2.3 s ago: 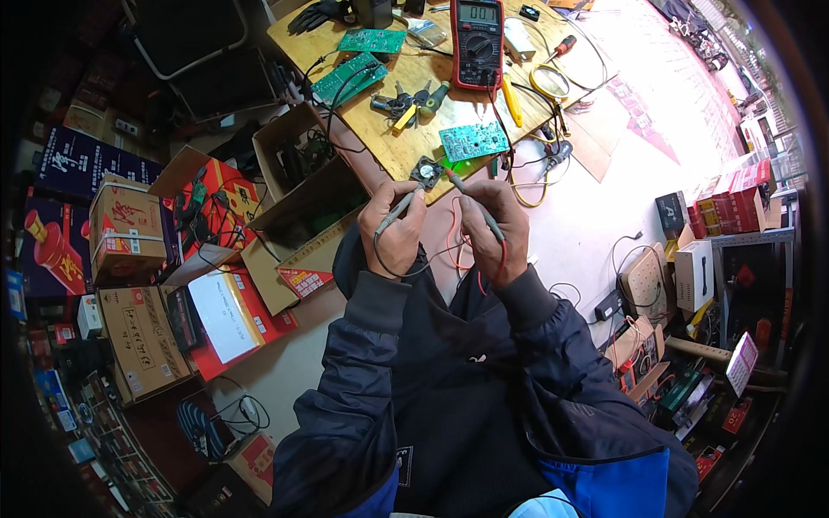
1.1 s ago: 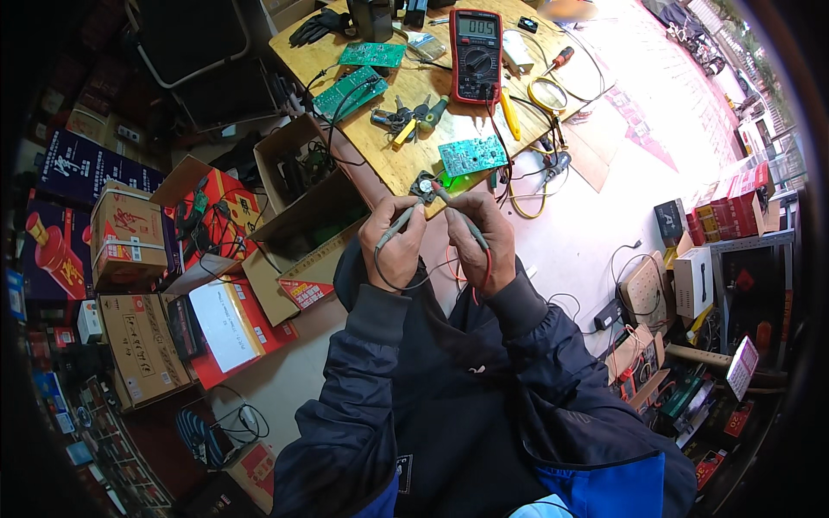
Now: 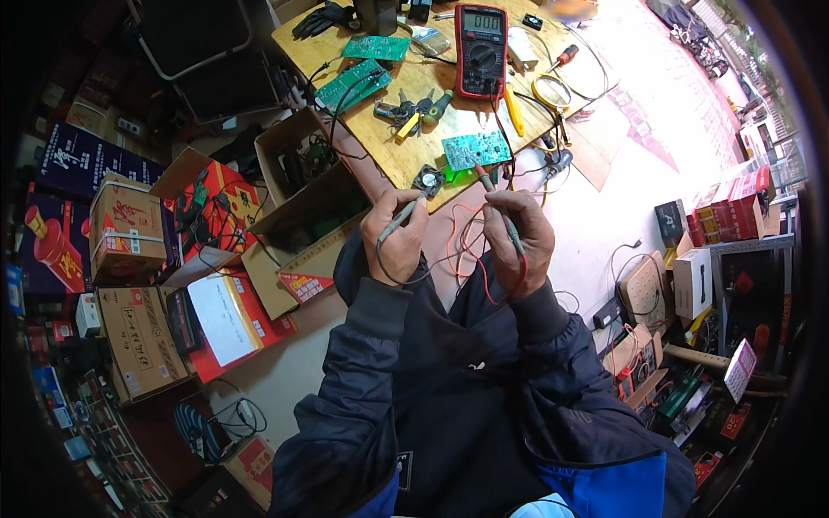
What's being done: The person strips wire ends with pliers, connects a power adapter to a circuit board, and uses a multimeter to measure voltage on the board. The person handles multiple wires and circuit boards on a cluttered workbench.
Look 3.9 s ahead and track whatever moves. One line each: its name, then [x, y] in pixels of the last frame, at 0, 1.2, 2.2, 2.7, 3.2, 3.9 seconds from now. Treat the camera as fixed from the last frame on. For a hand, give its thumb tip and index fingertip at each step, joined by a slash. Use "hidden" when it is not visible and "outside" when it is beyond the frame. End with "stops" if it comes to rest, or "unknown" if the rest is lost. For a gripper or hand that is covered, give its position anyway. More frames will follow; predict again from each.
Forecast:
grey and red multimeter probe with red lead: [503, 212] [464, 216] [435, 236] [443, 230] stops
left hand: [421, 202]/[416, 199] [422, 202]/[416, 198] [414, 193]/[411, 188] stops
right hand: [487, 211]/[491, 199] [454, 227]/[447, 201] [420, 247]/[419, 230] [427, 240]/[428, 219] [427, 232]/[429, 207] [432, 226]/[434, 210]

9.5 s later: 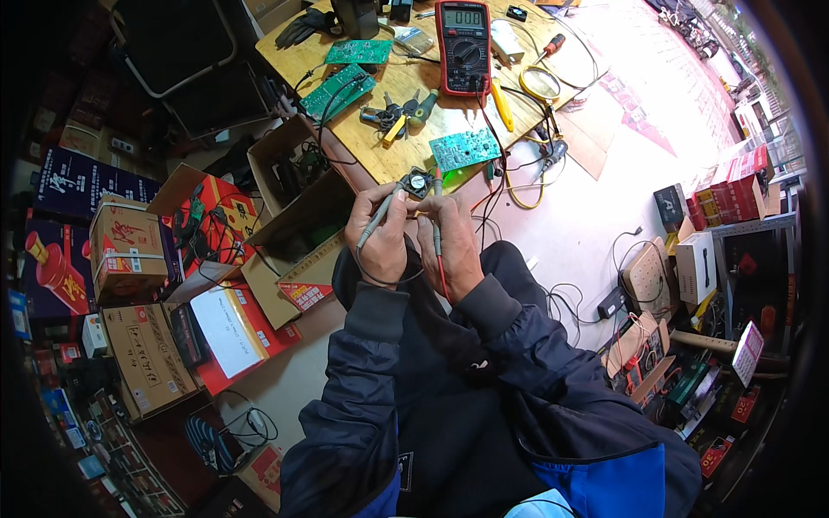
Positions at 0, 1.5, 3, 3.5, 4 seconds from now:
grey multimeter probe with black lead: [378, 214] [378, 215] [372, 270] [468, 288] [463, 293]
grey and red multimeter probe with red lead: [437, 221] [438, 223] [465, 293] [488, 293] [473, 298]
left hand: [399, 195]/[397, 187] [399, 195]/[397, 187] [390, 253]/[389, 239] [461, 318]/[479, 275] [475, 306]/[474, 287]
right hand: [421, 225]/[425, 206] [426, 220]/[426, 207] [449, 299]/[454, 290] [486, 331]/[482, 298] [480, 338]/[485, 308]

